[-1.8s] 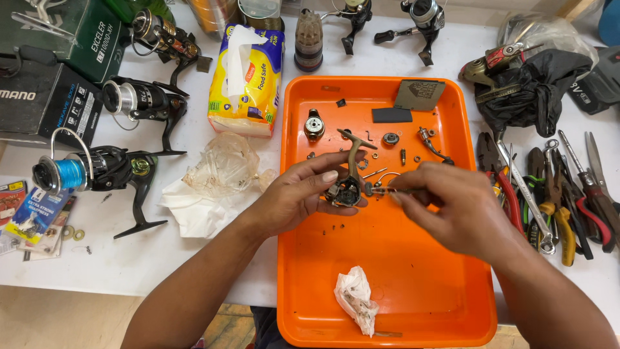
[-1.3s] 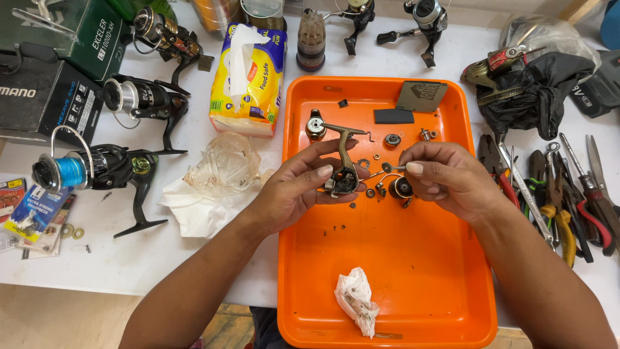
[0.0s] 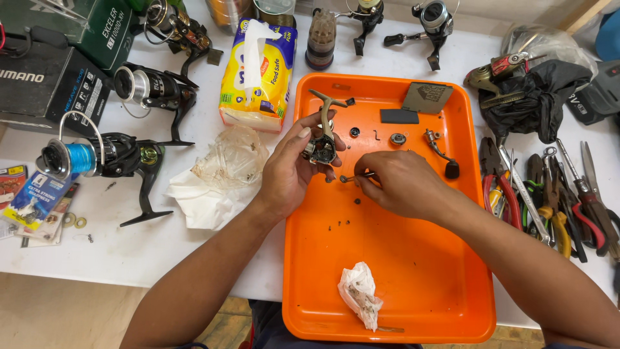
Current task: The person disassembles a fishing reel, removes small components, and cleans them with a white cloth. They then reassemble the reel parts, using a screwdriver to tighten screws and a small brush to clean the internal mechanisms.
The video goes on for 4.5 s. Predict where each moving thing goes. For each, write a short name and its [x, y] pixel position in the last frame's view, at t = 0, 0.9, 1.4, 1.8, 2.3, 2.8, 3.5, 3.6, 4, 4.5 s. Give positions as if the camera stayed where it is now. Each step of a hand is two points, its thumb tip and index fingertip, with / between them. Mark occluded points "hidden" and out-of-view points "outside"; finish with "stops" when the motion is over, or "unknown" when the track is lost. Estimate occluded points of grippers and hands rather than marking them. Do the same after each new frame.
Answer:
bronze fishing reel body: [323, 142] [193, 101] [237, 114] [237, 109] [231, 103] [233, 106] [207, 99] [204, 96] [211, 100] [226, 113]
metal tweezers: [368, 175] [300, 156] [310, 158] [259, 164] [261, 175] [262, 168] [264, 158] [264, 155] [255, 159] [264, 164]
small metal ball bearing: [355, 179] [243, 178] hidden hidden hidden hidden [247, 163] [247, 160] [249, 161] hidden
left hand: [307, 133]/[330, 112] [128, 75]/[202, 65] [200, 92]/[246, 75] [214, 91]/[245, 74] [234, 92]/[245, 89] [239, 90]/[248, 89] [212, 83]/[218, 72] [204, 82]/[215, 75] [219, 89]/[217, 79] [243, 114]/[232, 87]
right hand: [361, 180]/[360, 173] [298, 158]/[297, 152] [311, 163]/[309, 154] [266, 170]/[265, 159] [266, 178]/[269, 172] [265, 180]/[273, 174] [265, 159]/[258, 155] [264, 156]/[256, 152] [262, 162]/[261, 155] [268, 166]/[264, 161]

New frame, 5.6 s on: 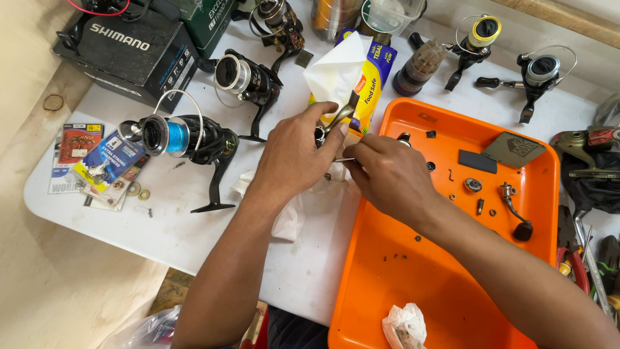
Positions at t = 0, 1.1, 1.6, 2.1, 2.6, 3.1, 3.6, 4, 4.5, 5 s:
bronze fishing reel body: [329, 126] [433, 211] [438, 213] [446, 217] [439, 211] [444, 213] [448, 222] [438, 212] [444, 214] [440, 209]
metal tweezers: [346, 160] [477, 238] [462, 234] [466, 243] [479, 240] [464, 233] [467, 234] [470, 235] [475, 238] [483, 238]
left hand: [340, 129]/[335, 107] [428, 203]/[453, 198] [430, 210]/[457, 202] [442, 221]/[458, 211] [426, 209]/[454, 194] [441, 213]/[460, 197] [440, 218]/[467, 206] [428, 209]/[456, 195] [430, 219]/[460, 198] [422, 207]/[459, 191]
right hand: [351, 161]/[351, 158] [474, 238]/[477, 230] [472, 236]/[470, 236] [459, 242]/[467, 237] [469, 241]/[470, 230] [467, 236]/[475, 233] [481, 239]/[476, 244] [482, 238]/[479, 244] [462, 234]/[464, 230] [470, 235]/[476, 228]

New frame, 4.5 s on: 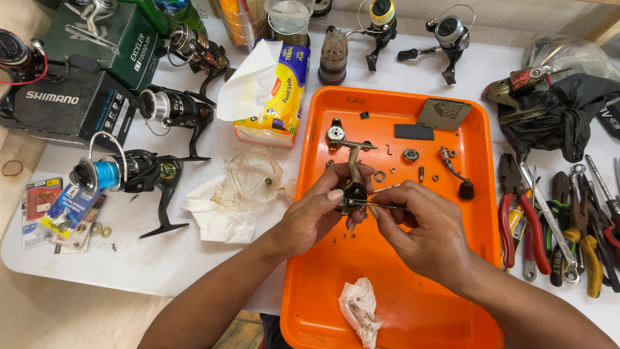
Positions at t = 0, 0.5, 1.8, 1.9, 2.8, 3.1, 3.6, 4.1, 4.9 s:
metal tweezers: [386, 205] [391, 202] [385, 204] [386, 201] [370, 200] [374, 201] [373, 204] [377, 197] [395, 195]
left hand: [338, 196]/[370, 170] [326, 187]/[362, 164] [339, 201]/[374, 184] [336, 196]/[373, 180] [336, 191]/[370, 168] [333, 191]/[366, 167] [341, 196]/[370, 172] [349, 201]/[370, 174] [335, 187]/[361, 162]
right hand: [375, 204]/[373, 199] [381, 203]/[382, 195] [377, 209]/[375, 201] [379, 206]/[378, 201] [375, 203]/[374, 204] [386, 200]/[383, 202] [379, 199]/[378, 201] [384, 196]/[382, 194] [391, 197]/[393, 187]

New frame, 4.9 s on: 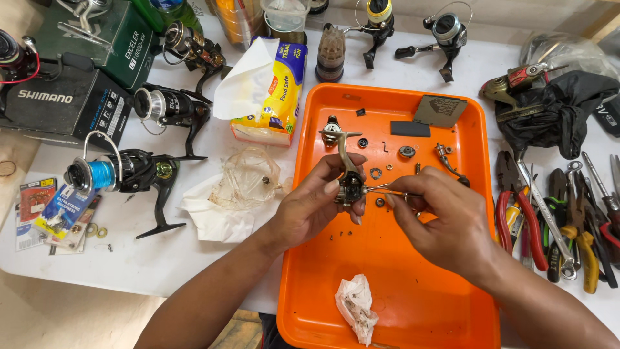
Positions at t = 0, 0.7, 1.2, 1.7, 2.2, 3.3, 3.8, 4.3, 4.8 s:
bronze fishing reel body: [349, 181] [353, 183] [348, 175] [348, 180] [358, 183] [222, 127] [193, 129] [216, 143] [222, 150]
metal tweezers: [393, 193] [410, 183] [432, 190] [418, 182] [416, 186] [393, 182] [260, 172] [269, 163] [259, 172]
small metal ball bearing: hidden [377, 182] [393, 197] [383, 185] [380, 192] [362, 187] [255, 173] [260, 170] [253, 176]
left hand: [333, 186]/[360, 160] [337, 182]/[370, 161] [353, 197]/[341, 150] [357, 195]/[346, 153] [354, 193]/[358, 168] [200, 135]/[221, 95] [179, 122]/[206, 99] [243, 150]/[231, 145] [240, 162]/[232, 161]
right hand: [390, 195]/[391, 185] [405, 187]/[407, 177] [426, 194]/[429, 187] [411, 186]/[415, 183] [405, 192]/[411, 186] [388, 186]/[389, 183] [265, 171]/[269, 165] [272, 163]/[277, 159] [266, 178]/[267, 168]

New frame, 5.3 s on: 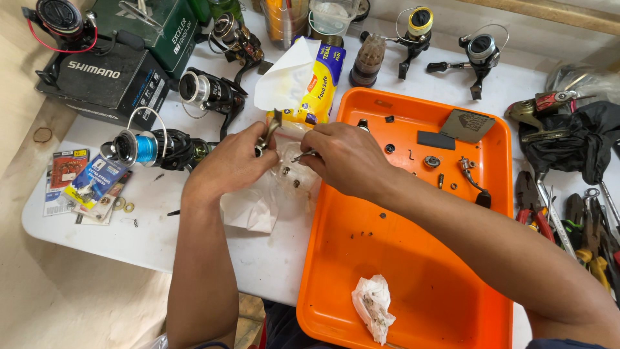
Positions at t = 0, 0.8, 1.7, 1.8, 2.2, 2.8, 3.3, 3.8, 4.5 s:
bronze fishing reel body: [266, 137] [384, 250] [380, 233] [380, 232] [385, 234] [387, 212] [396, 229] [398, 221] [393, 222]
metal tweezers: [305, 155] [464, 203] [452, 213] [446, 224] [460, 227] [451, 227] [447, 238] [440, 252] [460, 227]
crumpled stained white tissue: [373, 306] [373, 306] [409, 246] [408, 244] [407, 254] [405, 244] [401, 244] [391, 252] [397, 253]
left hand: [284, 155]/[271, 152] [391, 290]/[384, 266] [396, 243]/[414, 237] [399, 242]/[417, 235] [392, 259]/[409, 231] [407, 240]/[408, 233] [414, 239]/[398, 245] [415, 243]/[397, 251] [419, 236]/[422, 244]
right hand: [307, 160]/[309, 151] [463, 205]/[452, 188] [446, 241]/[423, 214] [430, 251]/[416, 230] [432, 236]/[431, 233] [423, 241]/[424, 212] [429, 239]/[423, 231] [421, 242]/[417, 236] [435, 234]/[429, 236]

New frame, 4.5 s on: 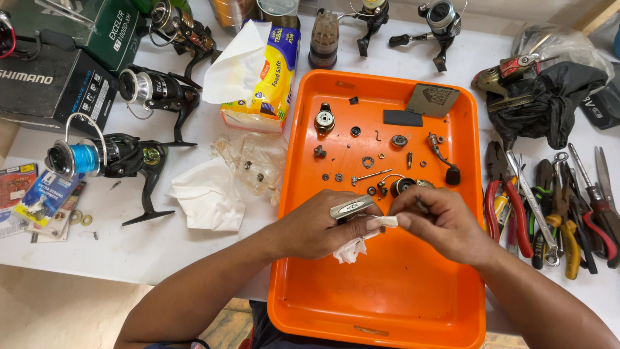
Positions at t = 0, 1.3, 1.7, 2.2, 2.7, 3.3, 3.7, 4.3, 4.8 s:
bronze fishing reel body: [351, 208] [369, 248] [354, 243] [361, 230] [345, 204] [346, 206] [342, 202] [338, 194] [343, 198]
metal tweezers: [421, 207] [405, 224] [433, 187] [428, 190] [412, 212] [405, 215] [408, 206] [420, 198] [405, 218]
crumpled stained white tissue: [356, 240] hidden [381, 228] [382, 251] stops
small scrap of white tissue: hidden hidden [412, 207] [395, 203] [386, 222] [380, 208] [380, 210] [383, 208] [374, 218]
left hand: [376, 222]/[382, 229] [362, 232]/[370, 236] [378, 227]/[378, 231] [386, 246]/[385, 226] [384, 225]/[382, 218] [378, 208]/[379, 201] [376, 208]/[376, 206] [371, 215]/[378, 204] [376, 222]/[374, 212]
right hand: [397, 216]/[392, 218] [399, 234]/[396, 238] [419, 201]/[412, 209] [402, 203]/[398, 207] [383, 222]/[385, 224] [388, 214]/[381, 212] [388, 215]/[384, 209] [391, 206]/[389, 202] [385, 218]/[379, 210]

